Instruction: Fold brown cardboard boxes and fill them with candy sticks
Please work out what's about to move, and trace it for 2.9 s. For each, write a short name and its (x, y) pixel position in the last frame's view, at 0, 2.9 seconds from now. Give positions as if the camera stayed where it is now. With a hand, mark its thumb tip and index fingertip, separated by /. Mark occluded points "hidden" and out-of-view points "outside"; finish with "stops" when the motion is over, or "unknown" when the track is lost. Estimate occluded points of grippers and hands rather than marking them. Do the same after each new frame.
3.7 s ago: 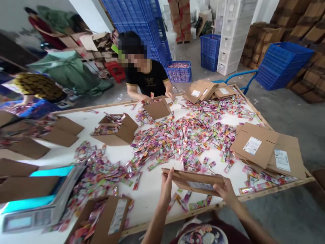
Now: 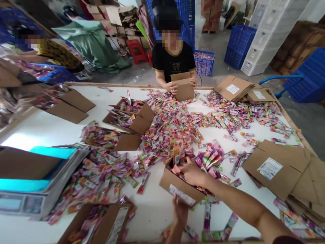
right hand: (179, 174)/(177, 175) (135, 173)/(128, 176)

